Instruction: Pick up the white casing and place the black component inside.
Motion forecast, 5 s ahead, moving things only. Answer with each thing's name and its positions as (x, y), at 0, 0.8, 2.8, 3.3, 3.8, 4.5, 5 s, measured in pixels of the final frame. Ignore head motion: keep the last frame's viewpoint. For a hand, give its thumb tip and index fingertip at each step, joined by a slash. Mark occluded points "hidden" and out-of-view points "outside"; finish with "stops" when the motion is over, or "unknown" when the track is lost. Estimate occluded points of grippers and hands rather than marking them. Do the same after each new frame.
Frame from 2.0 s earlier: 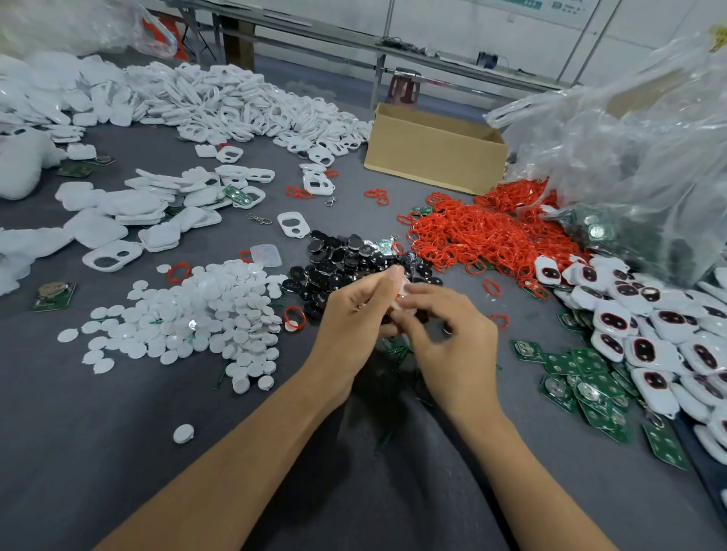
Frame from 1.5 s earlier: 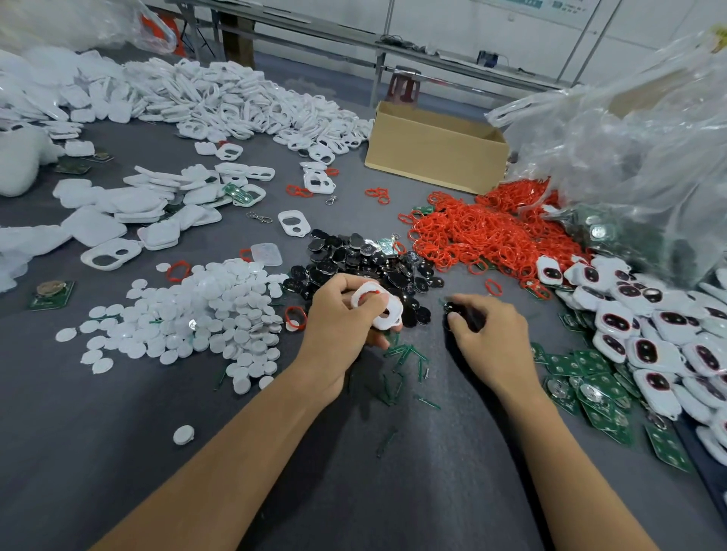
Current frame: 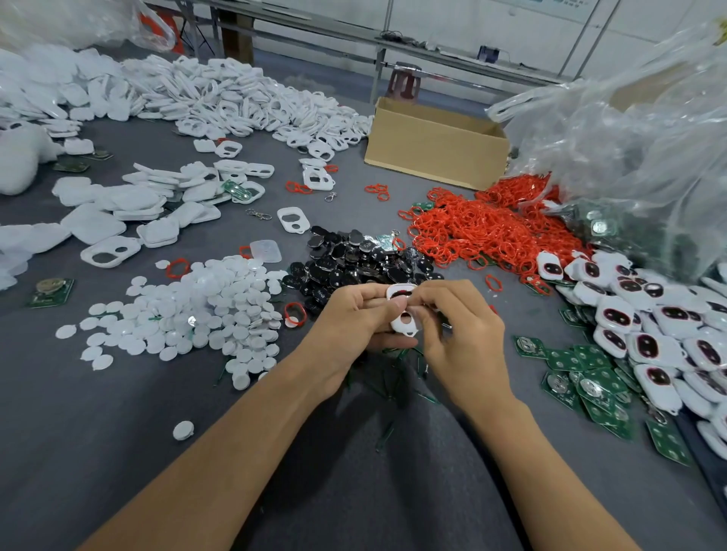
white casing front shell: (402, 310) (400, 314) (372, 292) (394, 312) (416, 331) (386, 296) (385, 301)
black oval component: (400, 295) (402, 300) (361, 285) hidden hidden (379, 289) (380, 294)
left hand: (405, 301)/(416, 298) (401, 309)/(413, 299) (362, 290)/(380, 286) unknown
right hand: (422, 301)/(415, 303) (412, 311)/(408, 292) (395, 250)/(382, 243) (292, 296)/(278, 289) (306, 258)/(306, 259) (397, 300)/(395, 297) (401, 306)/(396, 307)

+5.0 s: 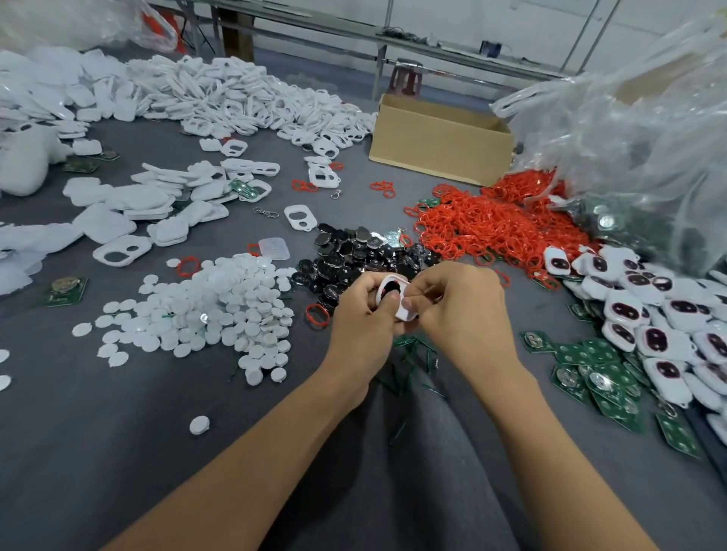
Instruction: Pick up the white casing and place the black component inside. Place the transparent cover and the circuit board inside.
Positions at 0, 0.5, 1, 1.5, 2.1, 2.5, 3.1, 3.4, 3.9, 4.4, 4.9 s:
transparent cover: (274, 248) (274, 248) (274, 248) (283, 225) (365, 256) (388, 250) (414, 269) (402, 283) (395, 284) (385, 281) (384, 282)
green circuit board: (537, 341) (537, 341) (537, 341) (537, 341) (537, 341) (537, 341) (537, 341) (537, 341) (537, 341) (537, 341) (531, 322)
left hand: (394, 294)/(409, 286) (399, 304)/(401, 278) (418, 298)/(404, 298) (398, 307)/(396, 285) (419, 300)/(412, 286) (411, 303)/(405, 280) (411, 302)/(407, 275) (416, 306)/(414, 276) (416, 302)/(410, 276) (409, 298)/(403, 272) (402, 292)/(394, 273)
right hand: (410, 302)/(406, 303) (424, 271)/(416, 267) (310, 227)/(286, 220) (289, 231)/(294, 227) (397, 284)/(358, 243) (388, 264)/(386, 213) (420, 269)/(413, 262) (408, 270)/(392, 258) (399, 279)/(395, 270) (398, 271)/(388, 266) (512, 335)/(551, 343)

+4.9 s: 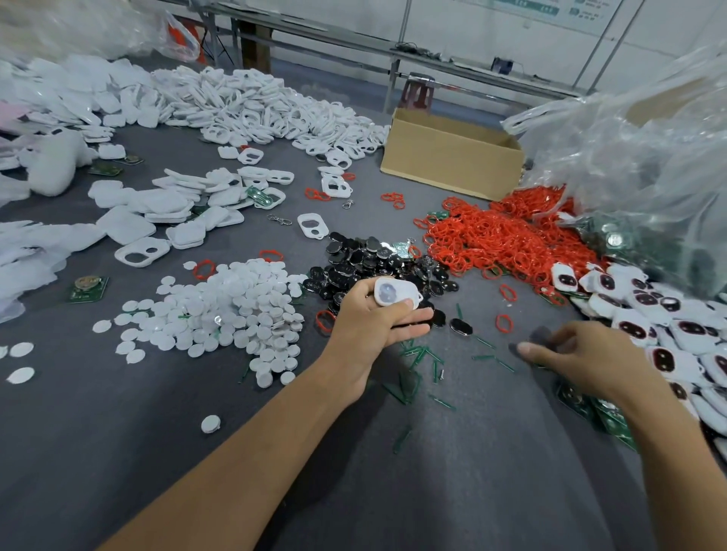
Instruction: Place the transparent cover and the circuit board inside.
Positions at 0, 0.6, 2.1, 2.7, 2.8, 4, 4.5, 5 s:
green circuit board: (537, 337) (527, 302) (398, 294) (398, 295) (398, 295) (404, 299) (399, 297) (395, 295)
white casing back cover: (186, 233) (186, 233) (186, 233) (186, 233) (186, 233) (186, 233) (180, 232) (307, 206)
left hand: (410, 302)/(403, 284) (413, 307)/(406, 286) (409, 328)/(414, 291) stops
right hand: (518, 349)/(557, 358) (563, 305)/(507, 280) (409, 295)/(412, 288) (404, 301)/(408, 293) (406, 302)/(409, 293) (380, 253)/(372, 250) (210, 244)/(196, 234) (323, 210)/(322, 203)

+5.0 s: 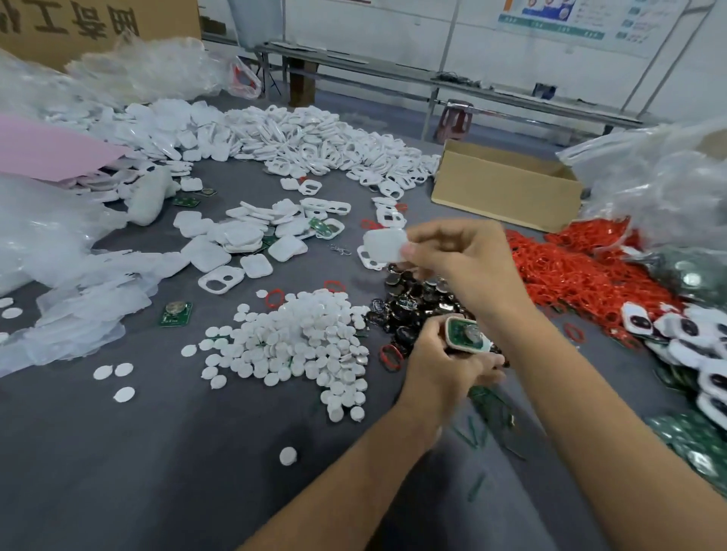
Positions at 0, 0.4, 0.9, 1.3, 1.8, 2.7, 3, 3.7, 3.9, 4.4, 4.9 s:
white casing front shell: (468, 336) (467, 331) (468, 340) (470, 346) (478, 348) (483, 351) (482, 346) (483, 337) (481, 336) (477, 338) (478, 329)
white casing back cover: (385, 245) (471, 326) (469, 335) (471, 342) (480, 346) (485, 350) (484, 345) (485, 334) stops
left hand: (484, 356)/(472, 325) (477, 355)/(472, 318) (446, 319)/(469, 323) (451, 326)/(474, 331) (458, 325)/(487, 332) (466, 325)/(498, 336) (471, 322)/(497, 328) (479, 337)/(496, 324) (477, 333)/(494, 311) (471, 329)/(482, 327) (464, 320)/(491, 323)
right hand: (401, 250)/(401, 244) (488, 333)/(483, 329) (486, 340)/(483, 334) (483, 342)/(483, 331) (485, 346)/(482, 340) (484, 348)/(490, 343) (485, 336)/(481, 332) (486, 335)/(485, 325) (497, 331)/(482, 332) (480, 343)/(488, 343) (499, 352)/(489, 315)

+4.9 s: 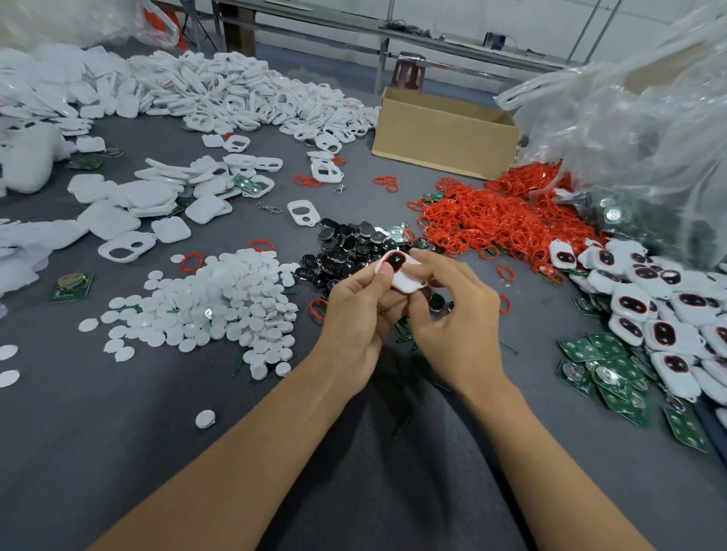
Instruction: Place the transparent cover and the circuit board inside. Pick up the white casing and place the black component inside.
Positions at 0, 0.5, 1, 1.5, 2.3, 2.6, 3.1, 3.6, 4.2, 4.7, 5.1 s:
white casing front shell: (401, 273) (415, 278) (410, 275) (416, 276) (513, 266) (681, 257) hidden hidden hidden hidden hidden
black oval component: (395, 261) (414, 268) (409, 264) (417, 268) (512, 255) (676, 248) hidden hidden hidden hidden hidden
white casing back cover: (403, 277) (415, 280) (410, 277) (416, 278) (513, 269) (681, 260) hidden hidden hidden hidden hidden
white casing front shell: (303, 212) (303, 212) (303, 212) (303, 212) (303, 212) (303, 212) (303, 212) (303, 212) (311, 219) (309, 216) (321, 243)
left hand: (389, 266)/(414, 265) (401, 280)/(414, 254) (396, 276)/(408, 251) (403, 279)/(417, 252) (388, 261)/(391, 254) (382, 258)/(386, 250) (377, 263)/(385, 252) (330, 242)/(341, 228) (313, 233)/(296, 235) (311, 220)/(301, 222) (326, 244)/(299, 259)
right hand: (422, 294)/(410, 257) (415, 288)/(412, 264) (411, 289)/(410, 259) (414, 291)/(414, 263) (513, 275)/(515, 258) (675, 272)/(697, 254) (550, 304)/(529, 292) (433, 304)/(418, 290) (439, 295)/(424, 285) (383, 302)/(378, 286) (330, 312)/(333, 311)

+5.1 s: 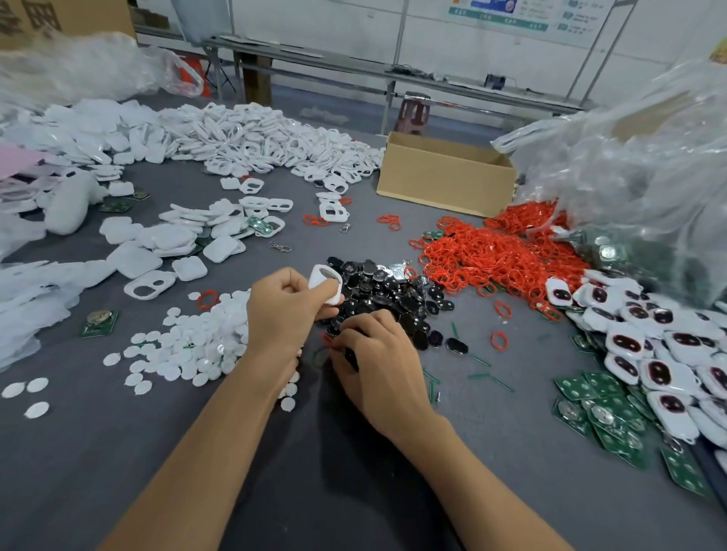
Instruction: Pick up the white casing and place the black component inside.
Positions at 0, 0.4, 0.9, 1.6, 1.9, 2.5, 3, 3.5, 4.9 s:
white casing front shell: (326, 284) (343, 290) (374, 312) (376, 329) (376, 330) (380, 322) (379, 328) (381, 325) (382, 322)
red oval ring: (332, 341) (356, 334) (389, 306) (386, 314) stops
left hand: (331, 285)/(305, 299) (346, 292)/(325, 293) (382, 323)/(370, 306) (382, 302)/(388, 310) (379, 303)/(387, 311) (371, 309)/(384, 281) (375, 309)/(387, 302) (377, 305)/(397, 308) (373, 308)/(392, 297)
right hand: (333, 349)/(336, 347) (369, 332)/(369, 335) (388, 319)/(395, 296) (396, 327)/(392, 289) (392, 333)/(389, 290) (393, 324)/(397, 292) (384, 330)/(384, 303) (385, 328)/(386, 298) (389, 320)/(380, 308)

